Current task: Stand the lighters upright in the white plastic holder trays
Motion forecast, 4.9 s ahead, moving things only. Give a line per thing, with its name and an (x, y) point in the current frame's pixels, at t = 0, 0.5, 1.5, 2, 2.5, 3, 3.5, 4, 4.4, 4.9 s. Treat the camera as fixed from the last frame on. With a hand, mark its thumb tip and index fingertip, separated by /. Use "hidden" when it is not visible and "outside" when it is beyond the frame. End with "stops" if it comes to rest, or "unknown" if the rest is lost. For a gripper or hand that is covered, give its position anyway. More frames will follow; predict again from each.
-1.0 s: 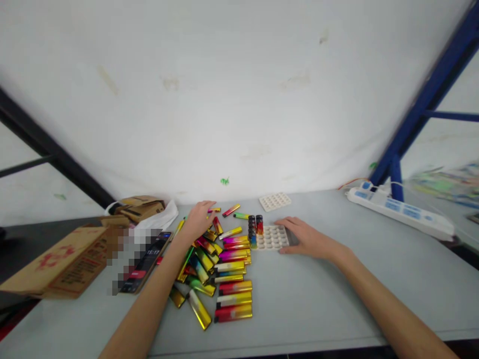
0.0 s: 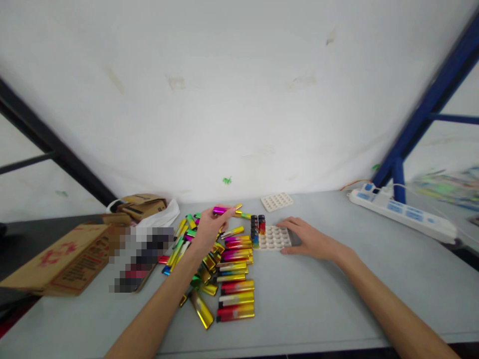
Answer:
magenta and gold lighter: (223, 210) (227, 220) (239, 215) (263, 227) stops
silver and gold lighter: (235, 231) (235, 231) hidden hidden hidden hidden (236, 229) (232, 216) (233, 214) (228, 217)
left hand: (235, 210)/(233, 213) (228, 206)/(230, 226) (242, 210)/(243, 213) (264, 224)/(266, 222) (267, 227)/(264, 227) (247, 219)/(249, 213) (234, 230)/(235, 227) (233, 221)/(234, 218) (237, 216)/(241, 209) (237, 214)/(236, 221)

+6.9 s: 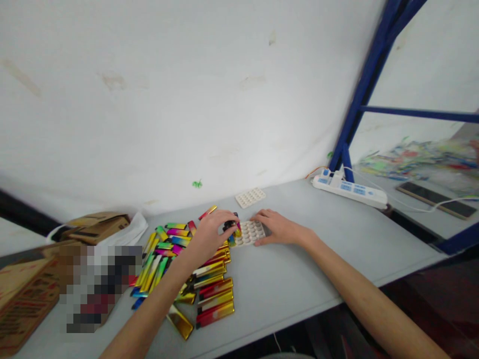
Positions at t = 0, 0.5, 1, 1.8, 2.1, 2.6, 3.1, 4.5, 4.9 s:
red and gold lighter: (208, 212) (208, 212) (208, 212) (208, 212) (209, 212) (198, 208) (195, 225) (236, 235) (236, 237)
left hand: (237, 226)/(241, 223) (239, 234)/(240, 234) (241, 234)/(243, 235) (239, 226)/(243, 219) (212, 211)/(210, 210) (202, 206)/(198, 205) (195, 212)/(200, 227) (236, 235)/(237, 231) (237, 238)/(240, 234)

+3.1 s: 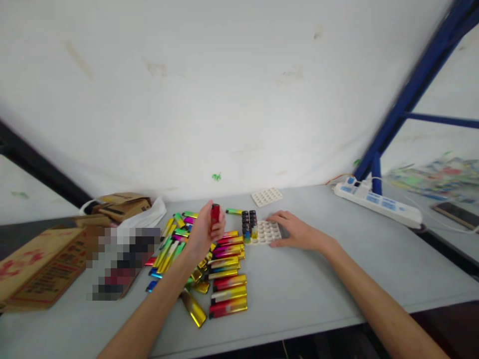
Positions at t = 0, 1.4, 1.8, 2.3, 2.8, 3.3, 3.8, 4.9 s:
red and gold lighter: (216, 215) (252, 232) stops
magenta and gold lighter: (228, 234) hidden hidden (224, 234) (218, 217) (222, 221) (221, 228) (258, 216)
left hand: (216, 203)/(220, 218) (253, 231)/(255, 227) (254, 235)/(257, 232) (227, 231)/(226, 232) (226, 219)/(223, 218) (226, 209)/(226, 227) (227, 216)/(223, 236) (264, 212)/(267, 212)

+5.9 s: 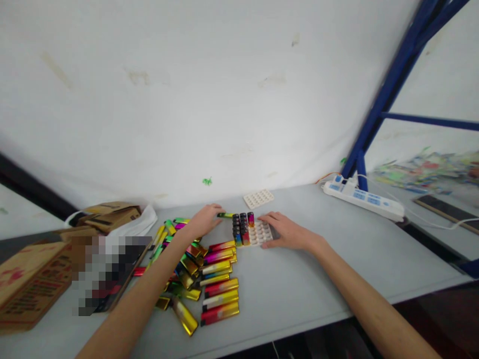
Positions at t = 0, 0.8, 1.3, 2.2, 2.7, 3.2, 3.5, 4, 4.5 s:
green and gold lighter: (225, 214) (206, 221) (211, 232) (251, 225) stops
green and gold lighter: (170, 226) (170, 226) (170, 226) (170, 226) (170, 226) (171, 226) (172, 222) (184, 200) (222, 218)
left hand: (223, 219)/(225, 215) (206, 209)/(210, 224) (215, 222)/(212, 237) (252, 221)/(255, 219) (255, 223)/(258, 220) (175, 217)/(169, 217) (177, 222)/(169, 218) (194, 200)/(191, 197) (226, 207)/(224, 225)

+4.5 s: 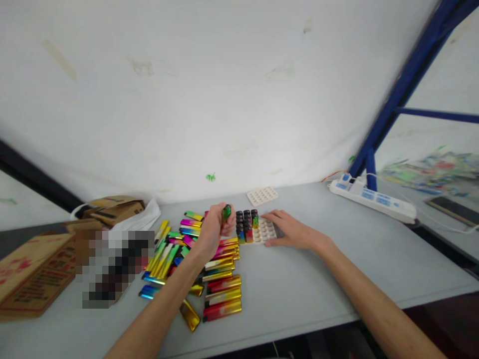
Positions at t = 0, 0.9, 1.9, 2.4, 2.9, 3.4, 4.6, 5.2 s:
green and gold lighter: (226, 214) (248, 211) (255, 226) (256, 226) (256, 226) (256, 226) (256, 226) hidden
green and gold lighter: (194, 215) (194, 215) (194, 215) (194, 215) (190, 208) (217, 210) (219, 227) (258, 233)
left hand: (230, 204)/(227, 222) (252, 207)/(254, 205) (257, 223)/(260, 217) (189, 210)/(191, 204) (189, 209)/(187, 205) (227, 197)/(230, 204) (223, 214)/(221, 235) (260, 220)/(262, 219)

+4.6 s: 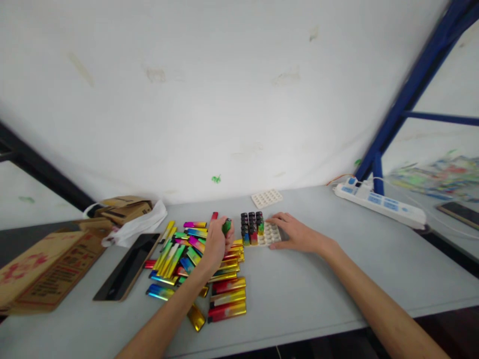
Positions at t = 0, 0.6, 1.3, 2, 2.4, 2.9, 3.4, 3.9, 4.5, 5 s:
green and gold lighter: (226, 227) (262, 234) (261, 232) (261, 232) (261, 232) (261, 232) (261, 232) (261, 232) (261, 232) hidden
silver and gold lighter: (168, 230) (168, 230) (168, 230) (168, 230) (170, 227) (214, 194) (243, 209) (234, 221) (251, 211) (266, 238)
left hand: (229, 215)/(227, 236) (266, 222)/(268, 220) (263, 232)/(271, 224) (175, 221)/(176, 218) (174, 228)/(167, 232) (216, 198)/(212, 189) (252, 207)/(244, 218) (237, 209)/(232, 228) (250, 209)/(253, 213) (264, 237)/(266, 235)

